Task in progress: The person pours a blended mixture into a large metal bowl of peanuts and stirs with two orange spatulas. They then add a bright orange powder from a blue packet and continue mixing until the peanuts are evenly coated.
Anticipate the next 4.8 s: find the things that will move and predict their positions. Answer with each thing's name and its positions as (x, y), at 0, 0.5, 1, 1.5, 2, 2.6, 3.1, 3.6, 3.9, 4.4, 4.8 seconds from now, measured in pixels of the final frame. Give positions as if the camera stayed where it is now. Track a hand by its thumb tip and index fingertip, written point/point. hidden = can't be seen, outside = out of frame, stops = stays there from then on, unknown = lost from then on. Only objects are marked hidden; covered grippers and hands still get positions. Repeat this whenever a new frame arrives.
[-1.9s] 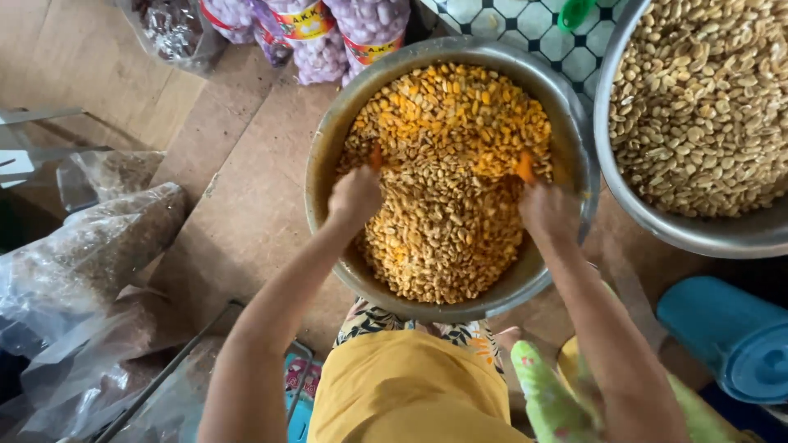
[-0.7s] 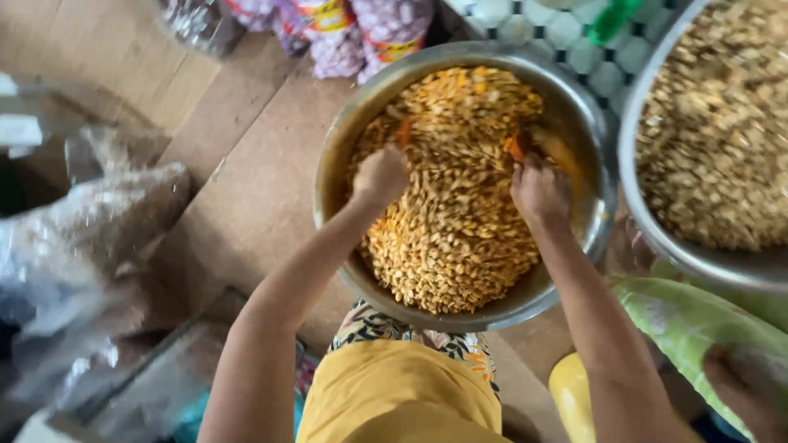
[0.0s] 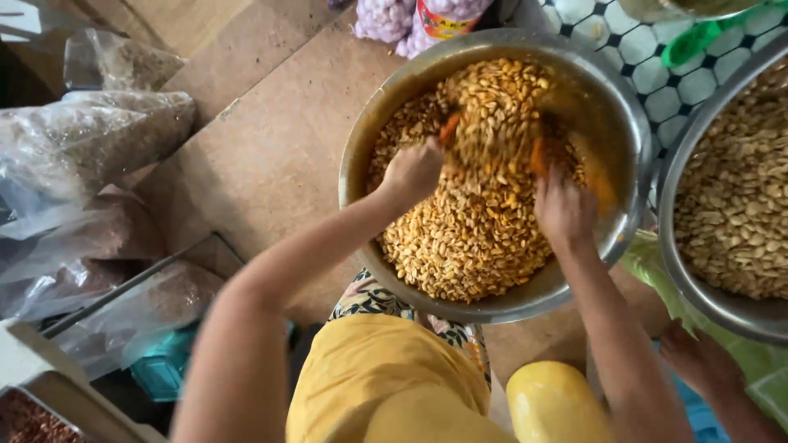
orange spatula with dark handle: (447, 130) (381, 170) (448, 201) (385, 198) (423, 208) (409, 223) (376, 151) (418, 204) (371, 156) (409, 207) (407, 183)
orange spatula with dark handle: (539, 160) (555, 269) (544, 266) (532, 275) (539, 268) (493, 271) (523, 282) (503, 268) (558, 268) (536, 271) (519, 251)
left hand: (430, 172)/(426, 154) (362, 198)/(370, 187) (413, 240)/(411, 241) (379, 223)/(378, 226) (408, 235)/(400, 243) (401, 245)/(399, 254) (366, 178)/(362, 175) (390, 241)/(390, 242) (368, 202)/(366, 204) (388, 235)/(389, 222) (399, 213)/(394, 211)
right hand: (546, 180)/(559, 172) (565, 287)/(568, 295) (551, 281)/(560, 270) (536, 283)/(548, 293) (548, 290)/(560, 282) (493, 275)/(494, 280) (545, 294)/(560, 300) (502, 293)/(515, 291) (559, 291)/(570, 301) (532, 279)/(548, 288) (507, 261)/(515, 268)

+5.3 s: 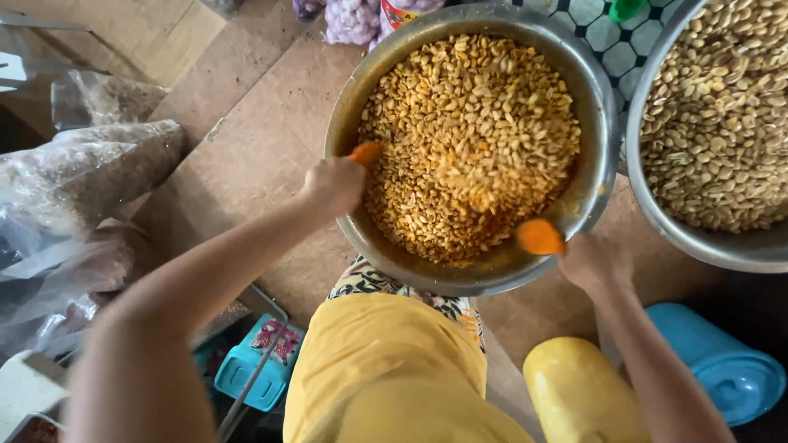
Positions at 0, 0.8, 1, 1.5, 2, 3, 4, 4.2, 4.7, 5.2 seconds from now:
orange spatula with dark handle: (362, 156) (369, 188) (393, 212) (376, 198) (362, 159) (393, 181) (403, 188) (357, 163) (393, 170) (383, 155)
orange spatula with dark handle: (545, 240) (501, 246) (465, 249) (465, 251) (524, 254) (489, 224) (509, 244) (504, 254) (481, 224) (504, 207)
left hand: (346, 192)/(346, 191) (361, 219)/(357, 215) (388, 234)/(383, 234) (368, 222)/(361, 222) (353, 200)/(352, 209) (388, 200)/(385, 206) (378, 218)/(370, 215) (346, 173)/(344, 178) (360, 215)/(359, 213) (381, 174)/(380, 175)
right hand: (561, 249)/(569, 255) (510, 259)/(524, 264) (468, 257)/(470, 260) (476, 266)/(488, 274) (523, 259)/(539, 276) (479, 241)/(491, 238) (522, 257)/(531, 257) (514, 255)/(531, 261) (492, 239)/(500, 258) (494, 211)/(509, 220)

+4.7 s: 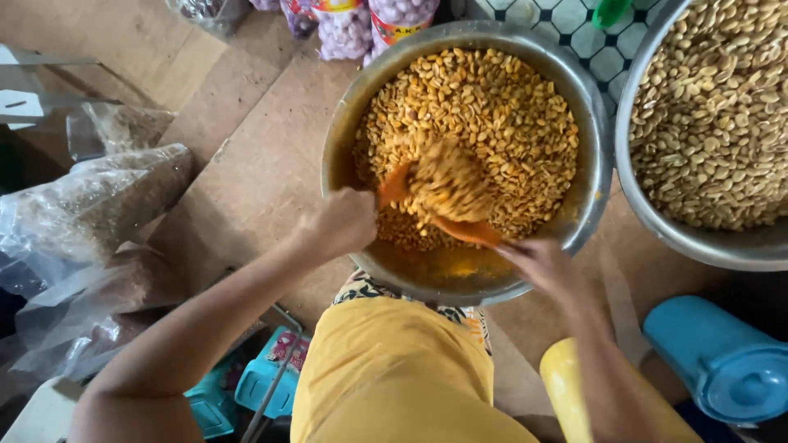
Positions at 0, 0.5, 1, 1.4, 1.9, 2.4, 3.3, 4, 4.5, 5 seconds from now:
orange spatula with dark handle: (390, 188) (382, 170) (344, 165) (403, 184) (405, 161) (365, 142) (418, 156) (408, 175) (415, 147) (438, 128)
orange spatula with dark handle: (481, 235) (506, 213) (560, 241) (506, 205) (520, 186) (558, 201) (515, 178) (516, 199) (508, 166) (513, 144)
left hand: (361, 234)/(361, 232) (382, 189)/(381, 189) (332, 197)/(326, 189) (391, 211)/(394, 196) (397, 185)/(396, 183) (357, 177)/(351, 168) (403, 187)/(407, 165) (384, 211)/(396, 188) (393, 184)/(397, 158) (418, 164)/(425, 143)
right hand: (493, 250)/(502, 268) (496, 218)/(512, 226) (566, 276)/(582, 276) (504, 227)/(514, 221) (520, 202)/(527, 210) (558, 236)/(567, 241) (515, 193)/(525, 187) (531, 226)/(543, 216) (513, 177)/(518, 175) (528, 163)/(537, 146)

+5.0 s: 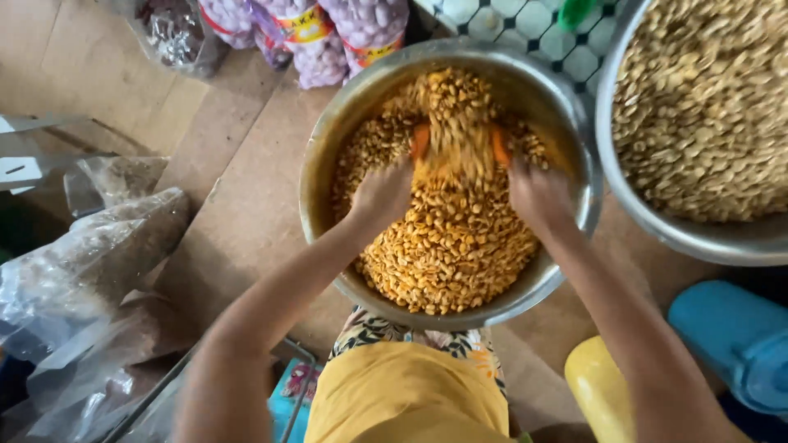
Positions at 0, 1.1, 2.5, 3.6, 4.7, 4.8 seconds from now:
orange spatula with dark handle: (419, 145) (390, 156) (419, 141) (390, 121) (364, 147) (397, 143)
orange spatula with dark handle: (501, 150) (533, 194) (501, 140) (459, 109) (574, 200) (533, 173)
left hand: (403, 185)/(408, 162) (382, 188)/(382, 187) (407, 178)/(416, 168) (381, 162)/(382, 163) (345, 192)/(343, 182) (377, 182)/(376, 177)
right hand: (520, 168)/(527, 150) (527, 208)/(527, 204) (509, 169)/(519, 152) (486, 150)/(479, 126) (536, 234)/(544, 230) (527, 183)/(541, 163)

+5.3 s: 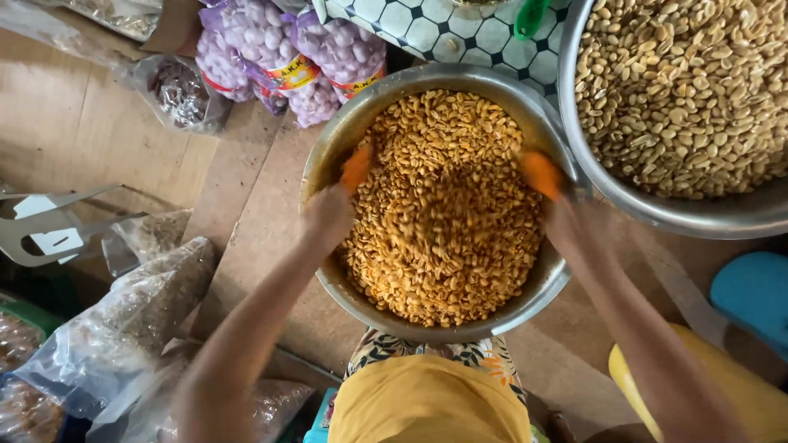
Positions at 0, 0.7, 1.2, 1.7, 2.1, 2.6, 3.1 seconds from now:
orange spatula with dark handle: (353, 172) (336, 210) (401, 227) (352, 235) (392, 246) (383, 200) (340, 212)
orange spatula with dark handle: (545, 180) (541, 232) (512, 261) (521, 251) (507, 270) (512, 216) (550, 236)
left hand: (352, 218)/(344, 207) (325, 232)/(321, 229) (389, 263)/(384, 265) (349, 247)/(346, 252) (382, 276)/(382, 265) (382, 212)/(378, 213) (361, 213)/(355, 191)
right hand: (534, 232)/(521, 210) (560, 258)/(565, 257) (505, 263)/(526, 288) (528, 270)/(535, 278) (504, 271)/(527, 294) (508, 217)/(520, 229) (611, 144)/(629, 159)

